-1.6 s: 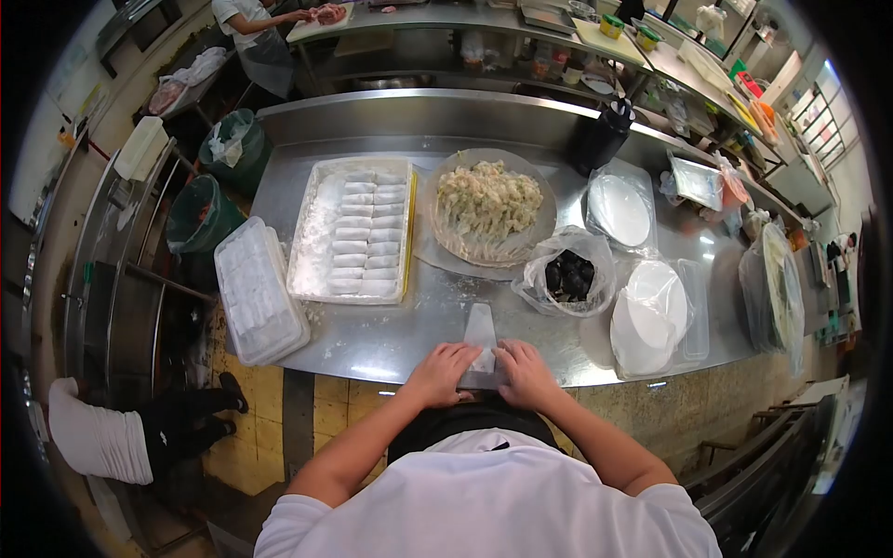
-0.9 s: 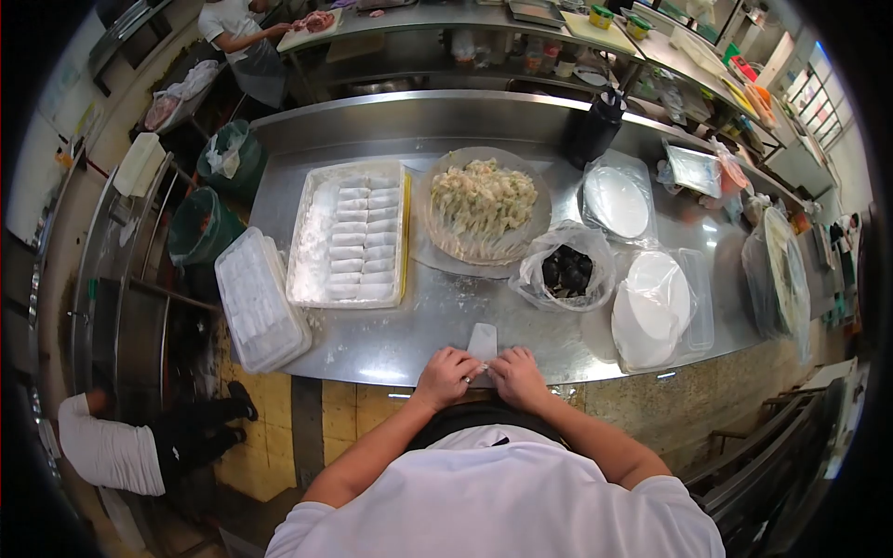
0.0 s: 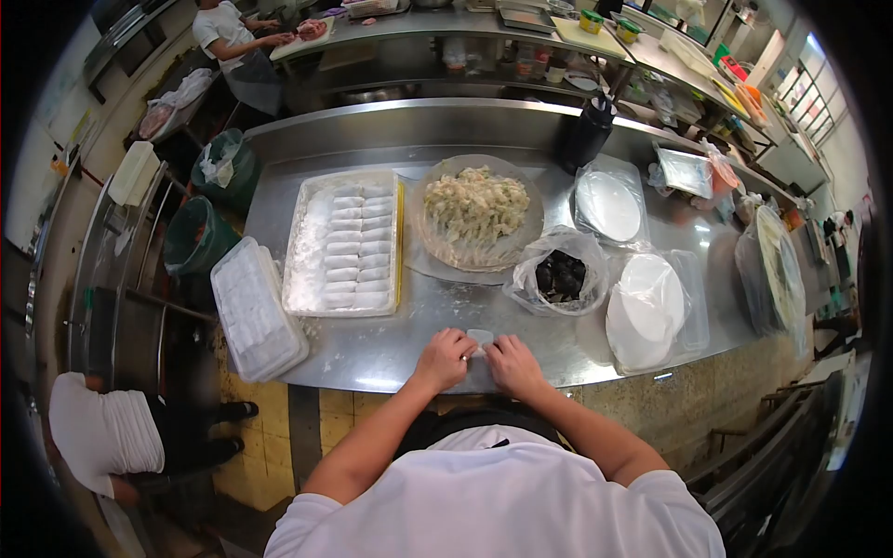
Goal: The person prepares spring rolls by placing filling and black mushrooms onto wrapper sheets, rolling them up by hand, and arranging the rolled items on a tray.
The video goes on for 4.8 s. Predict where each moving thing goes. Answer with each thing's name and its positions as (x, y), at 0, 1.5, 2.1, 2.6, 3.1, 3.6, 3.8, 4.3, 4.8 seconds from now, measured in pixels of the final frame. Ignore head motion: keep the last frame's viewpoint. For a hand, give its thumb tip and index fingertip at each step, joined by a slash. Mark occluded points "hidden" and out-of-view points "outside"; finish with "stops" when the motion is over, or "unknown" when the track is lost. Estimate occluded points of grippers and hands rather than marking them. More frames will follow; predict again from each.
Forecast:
white spring roll: (479, 346) (478, 355) (479, 355) (477, 347) (472, 337) (328, 283) (307, 293) (301, 288) hidden
left hand: (470, 356)/(475, 343) (471, 369)/(477, 351) (470, 368)/(476, 351) (472, 356)/(478, 341) (441, 341)/(433, 320) (403, 360)/(383, 339) (405, 361)/(384, 340) (404, 361)/(384, 341) (421, 361)/(406, 339)
right hand: (486, 361)/(488, 352) (497, 341)/(470, 312) (517, 363)/(500, 341) (485, 358)/(482, 342) (479, 351)/(474, 324) (330, 294)/(329, 274) (306, 301)/(302, 288) (308, 293)/(304, 288) (446, 345)/(441, 330)

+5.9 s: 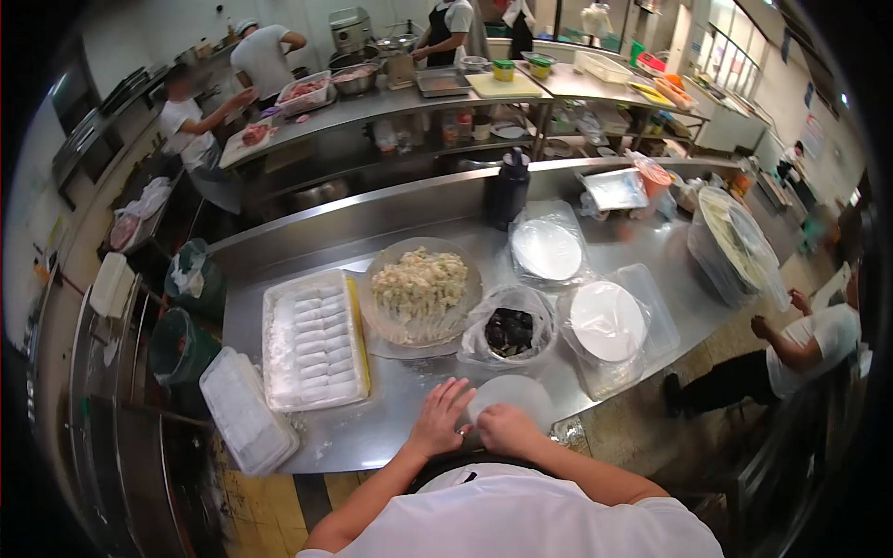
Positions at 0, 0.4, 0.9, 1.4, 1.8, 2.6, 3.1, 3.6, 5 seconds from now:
round translucent spring roll wrapper: (511, 403) (427, 404) (418, 408) (417, 401) stops
portion of pale chopped filling: hidden hidden hidden hidden hidden hidden hidden (416, 318) (407, 357)
left hand: (468, 424)/(472, 397) (403, 431)/(405, 421) (402, 451)/(405, 438) (408, 437)/(399, 434) (412, 439)/(403, 438) (411, 436)/(409, 426) (409, 435)/(406, 424) stops
right hand: (483, 432)/(485, 428) (445, 444)/(429, 407) (459, 426)/(454, 419) (454, 416)/(458, 412) (453, 419)/(459, 413) (462, 438)/(452, 415) (423, 333)/(417, 306) (416, 321)/(415, 318) (405, 355)/(404, 358)

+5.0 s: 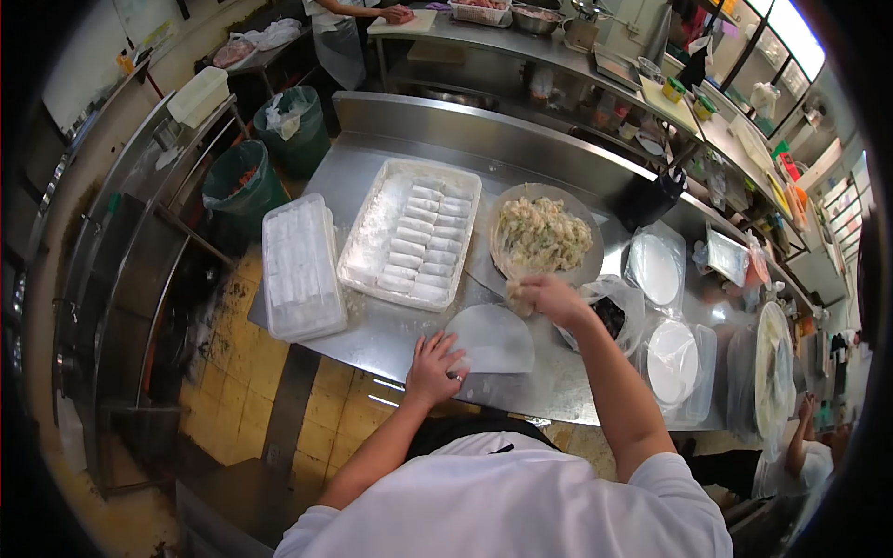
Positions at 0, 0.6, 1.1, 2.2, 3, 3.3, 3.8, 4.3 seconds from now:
portion of pale chopped filling: (518, 296) (481, 362) stops
right hand: (517, 293)/(512, 295) (494, 372)/(488, 362) (505, 360)/(501, 351) (513, 364)/(513, 360) (637, 254)/(627, 248) (562, 269)/(562, 265) (501, 365)/(495, 357) (504, 368)/(501, 363)

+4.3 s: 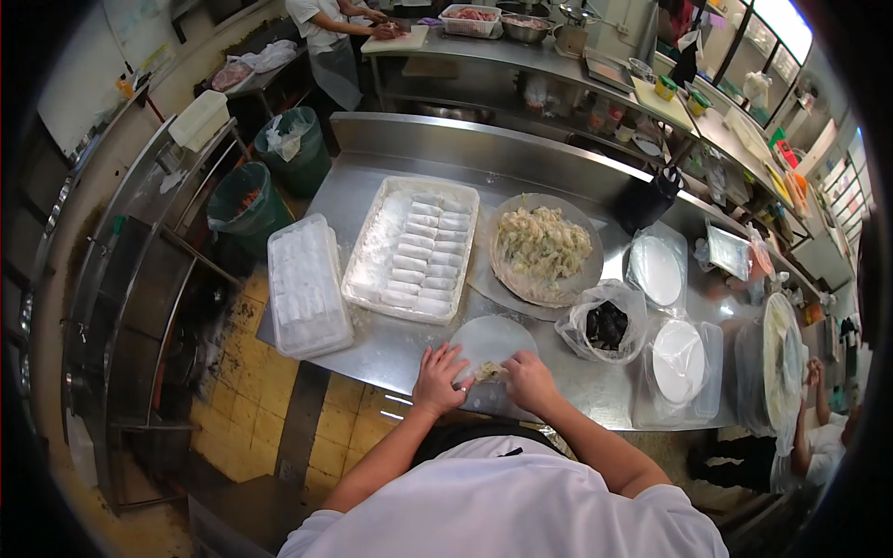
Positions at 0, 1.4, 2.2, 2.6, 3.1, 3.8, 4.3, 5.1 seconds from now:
black mushroom piece: hidden hidden hidden hidden hidden (524, 377) (494, 373) (497, 374)
left hand: (469, 381)/(467, 363) (464, 378)/(463, 357) (465, 379)/(463, 359) (465, 378)/(464, 359) (465, 378)/(464, 360) (465, 379)/(463, 359) (465, 378)/(464, 359) (462, 362)/(450, 344)
right hand: (509, 376)/(506, 372) (607, 334)/(608, 328) (601, 345)/(605, 337) (599, 355)/(600, 343) (596, 370)/(598, 360) (532, 376)/(529, 371) (503, 380)/(504, 374) (534, 374)/(540, 366)

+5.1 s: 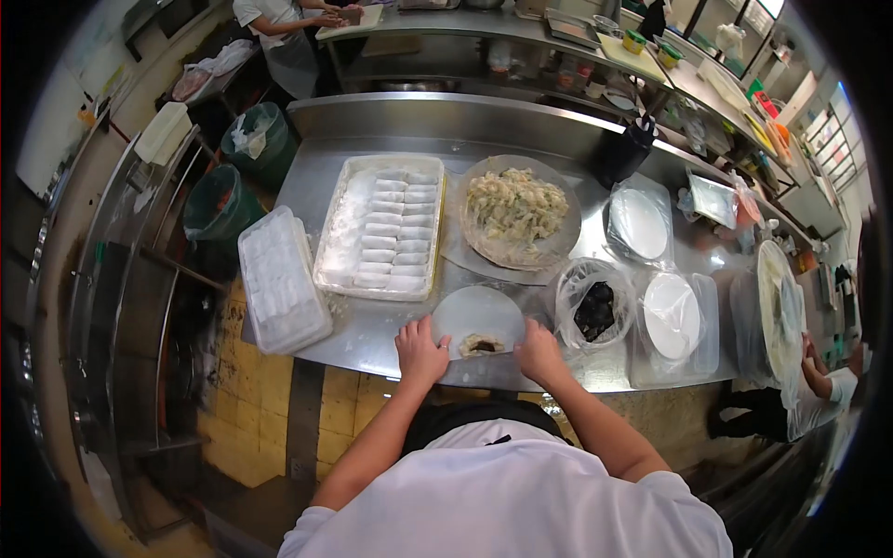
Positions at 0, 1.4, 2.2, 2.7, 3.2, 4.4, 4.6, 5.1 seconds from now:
round translucent spring roll wrapper: (479, 322) (476, 325) (477, 357) (475, 348) (473, 349) (473, 352) stops
left hand: (444, 337)/(430, 320) (474, 364)/(470, 339) (471, 382)/(475, 368) (472, 360)/(468, 356) (466, 362)/(467, 351) (466, 369)/(468, 349) stops
right hand: (521, 342)/(526, 333) (483, 357)/(482, 349) (490, 385)/(486, 370) (485, 373)/(483, 363) (485, 366)/(484, 357) (505, 302)/(520, 277) (501, 290)/(510, 264) (490, 327)/(462, 297)

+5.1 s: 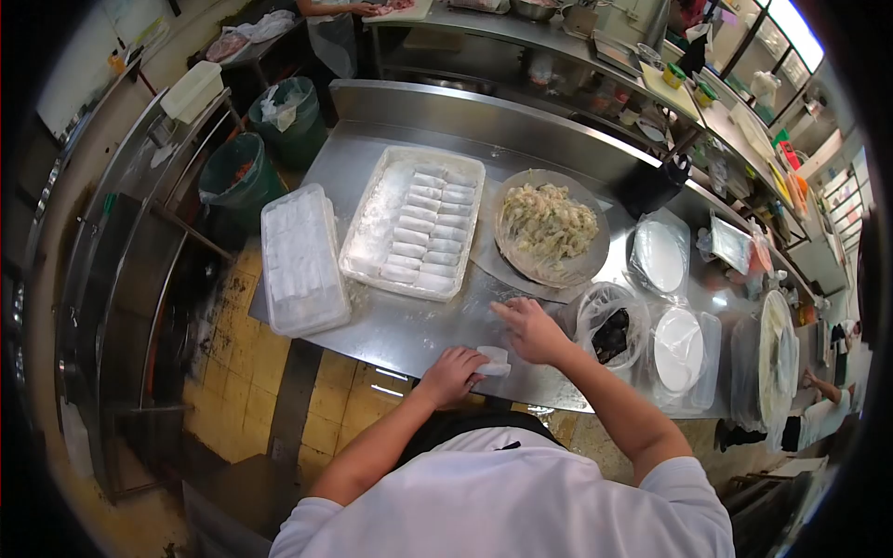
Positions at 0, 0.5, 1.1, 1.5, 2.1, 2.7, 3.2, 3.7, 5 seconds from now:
round translucent spring roll wrapper: (493, 364) (495, 364) (491, 363) (494, 356) (481, 348) (368, 242) (366, 237) hidden hidden
left hand: (483, 378)/(487, 360) (485, 376)/(490, 360) (483, 369)/(492, 350) (489, 359)/(493, 349) (446, 343)/(438, 323) (446, 345)/(438, 326) (446, 346)/(437, 326) (465, 349)/(461, 332) (591, 355)/(579, 333)
right hand: (512, 337)/(490, 305) (529, 367)/(514, 345) (497, 377)/(498, 362) (500, 365)/(500, 347) (483, 362)/(484, 334) (366, 244)/(366, 232) (370, 245)/(365, 236) (510, 366)/(509, 355) (657, 378)/(663, 377)

